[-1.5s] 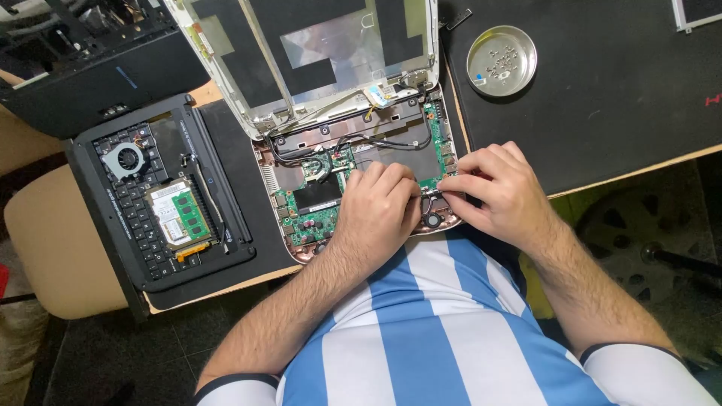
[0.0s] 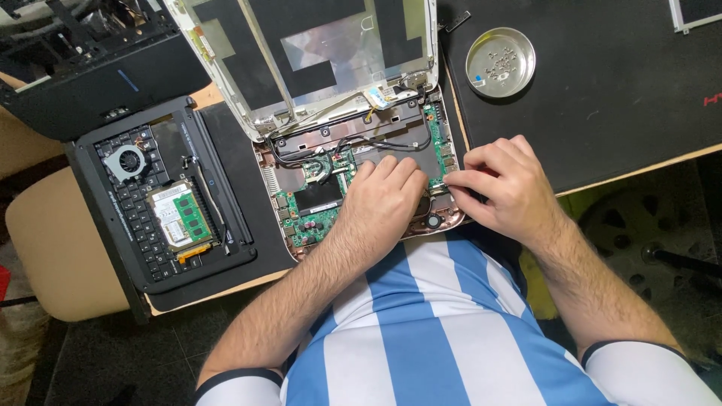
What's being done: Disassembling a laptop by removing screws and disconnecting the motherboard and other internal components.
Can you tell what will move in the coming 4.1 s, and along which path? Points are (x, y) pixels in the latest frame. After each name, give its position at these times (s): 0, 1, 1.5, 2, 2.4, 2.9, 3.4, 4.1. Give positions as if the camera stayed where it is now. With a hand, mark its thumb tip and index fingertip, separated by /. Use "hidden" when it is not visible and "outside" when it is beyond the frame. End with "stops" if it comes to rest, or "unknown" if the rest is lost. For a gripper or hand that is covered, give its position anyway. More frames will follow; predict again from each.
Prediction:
left hand: (423, 182)/(415, 186) (409, 194)/(411, 193) (406, 201)/(403, 196) (402, 199)/(401, 194) (405, 204)/(402, 199) (414, 201)/(418, 194) (409, 207)/(404, 205) (408, 204)/(402, 201)
right hand: (451, 179)/(449, 179) (450, 179)/(447, 180) (451, 184)/(449, 184) (452, 186)/(450, 183) (448, 191)/(447, 190) (443, 197)/(443, 195) (449, 199)/(448, 196) (448, 201)/(452, 197)

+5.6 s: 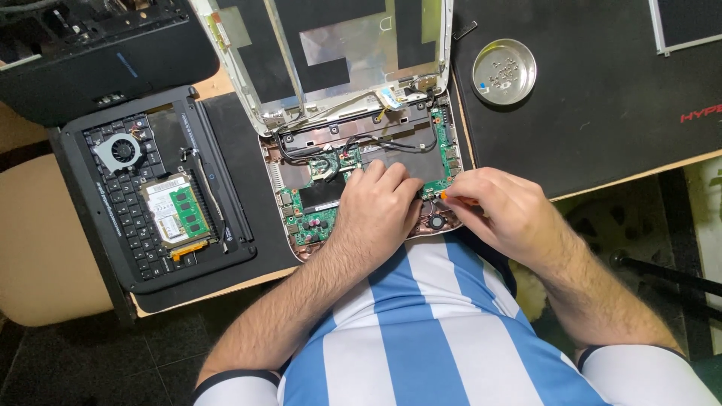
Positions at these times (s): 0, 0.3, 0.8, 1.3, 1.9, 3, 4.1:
orange-handled screwdriver: (457, 197) hidden hidden hidden hidden (446, 195) (563, 122)
right hand: (449, 200)/(445, 192) (447, 203)/(441, 198) (434, 197)/(436, 190) (439, 195)/(443, 188) (438, 206)/(439, 183) (431, 204)/(442, 185) (527, 126)/(542, 116)

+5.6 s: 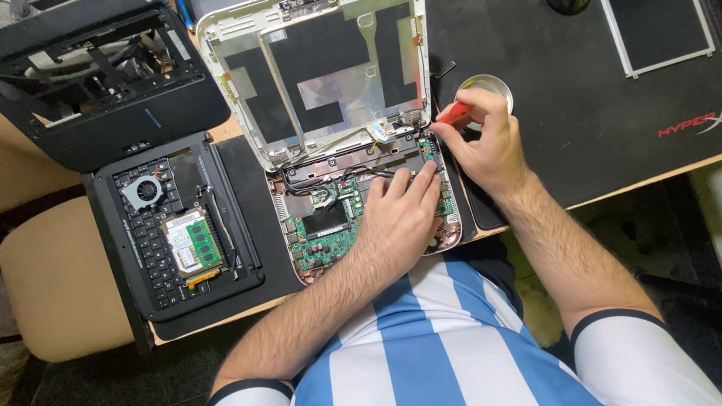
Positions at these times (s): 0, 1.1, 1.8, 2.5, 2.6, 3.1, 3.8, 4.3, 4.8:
orange-handled screwdriver: (450, 115) (445, 119) (444, 114) (441, 112) (445, 113) (446, 112) (493, 97) (538, 75) (512, 123)
small L-shaped green circuit board: (440, 180) (440, 180) (440, 180) (440, 180) (440, 180) (438, 183) (404, 205) (411, 200) (418, 197)
left hand: (433, 220)/(435, 179) (426, 206)/(430, 211) (440, 217)/(429, 204) (441, 214)/(427, 197) (440, 214)/(426, 198) (439, 222)/(427, 201) (418, 238)/(397, 230) (423, 232)/(403, 223) (421, 235)/(409, 219)
right hand: (432, 120)/(460, 94) (441, 112)/(448, 107) (445, 107)/(454, 95) (461, 92)/(432, 82) (437, 116)/(444, 94) (439, 112)/(431, 97) (505, 86)/(493, 75) (511, 80)/(516, 80) (467, 150)/(484, 138)

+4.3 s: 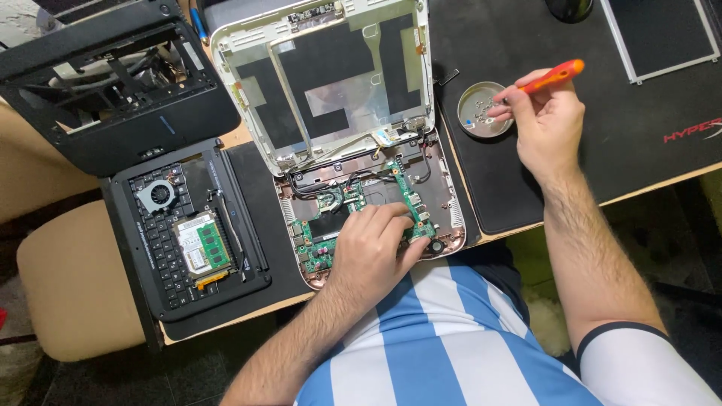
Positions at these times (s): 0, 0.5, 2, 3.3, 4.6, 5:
orange-handled screwdriver: (539, 82) (514, 129) (396, 202) (392, 207) (483, 173) (506, 181)
small L-shaped green circuit board: (413, 203) (424, 199) (141, 262) (150, 247) (148, 234) (148, 234)
left hand: (427, 236)/(407, 227) (425, 239)/(413, 223) (138, 269)/(130, 260) (155, 244)/(139, 239) (223, 239)/(184, 232) (228, 234)/(187, 222)
right hand: (513, 88)/(518, 87) (470, 156)/(487, 144) (373, 239)/(391, 222) (371, 244)/(384, 228) (444, 184)/(470, 188) (468, 176)/(489, 189)

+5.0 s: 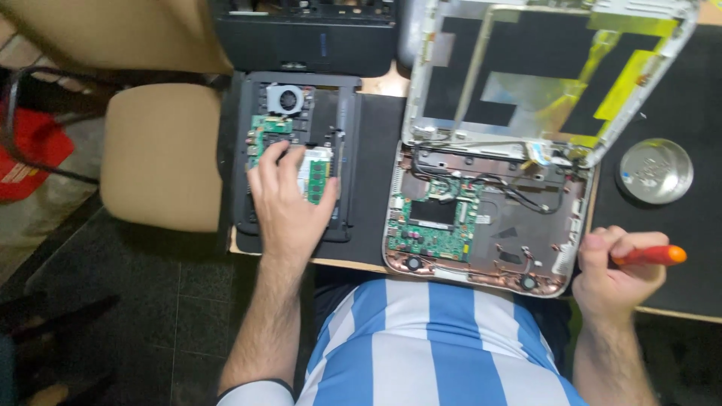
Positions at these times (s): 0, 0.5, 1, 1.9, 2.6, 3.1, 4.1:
orange-handled screwdriver: (643, 256) (650, 256) (663, 251) (645, 242) (638, 247) (655, 254) (470, 198)
left hand: (330, 178)/(302, 151) (421, 239)/(402, 246) (447, 203)/(435, 197) (433, 212)/(424, 213) (458, 181)/(473, 180) (373, 221)/(378, 211) (421, 228)/(421, 195)
right hand: (597, 231)/(616, 254) (628, 246)/(607, 260) (645, 244)/(612, 255) (625, 236)/(600, 247) (622, 236)/(590, 253) (635, 251)/(603, 252) (460, 204)/(462, 177)

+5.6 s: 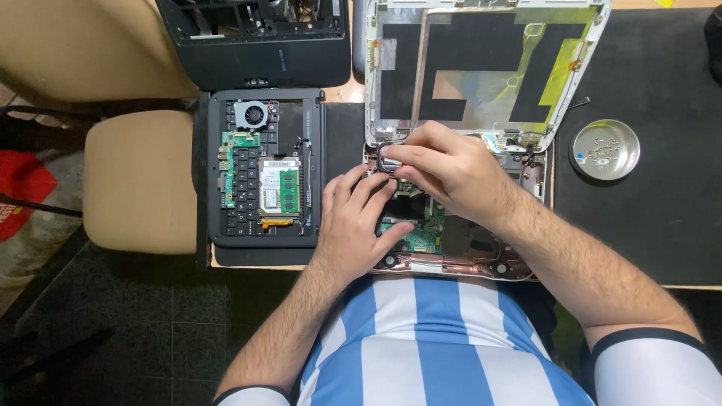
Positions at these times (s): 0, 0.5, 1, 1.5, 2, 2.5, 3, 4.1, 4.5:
orange-handled screwdriver: hidden (402, 159) (401, 167) (398, 157) (397, 160) (397, 156) (403, 154) (404, 146) (492, 166)
left hand: (413, 225)/(393, 186) (421, 220)/(399, 183) (421, 220)/(399, 184) (422, 220)/(399, 184) (420, 221)/(399, 186) (421, 221)/(400, 186) (419, 217)/(399, 187) (418, 216)/(395, 187) (412, 209)/(395, 188)
right hand: (397, 168)/(386, 147) (394, 163)/(391, 144) (397, 151)/(387, 147) (397, 147)/(377, 150) (405, 145)/(378, 153) (402, 146)/(382, 143) (391, 164)/(389, 143) (412, 130)/(387, 132) (529, 149)/(497, 135)

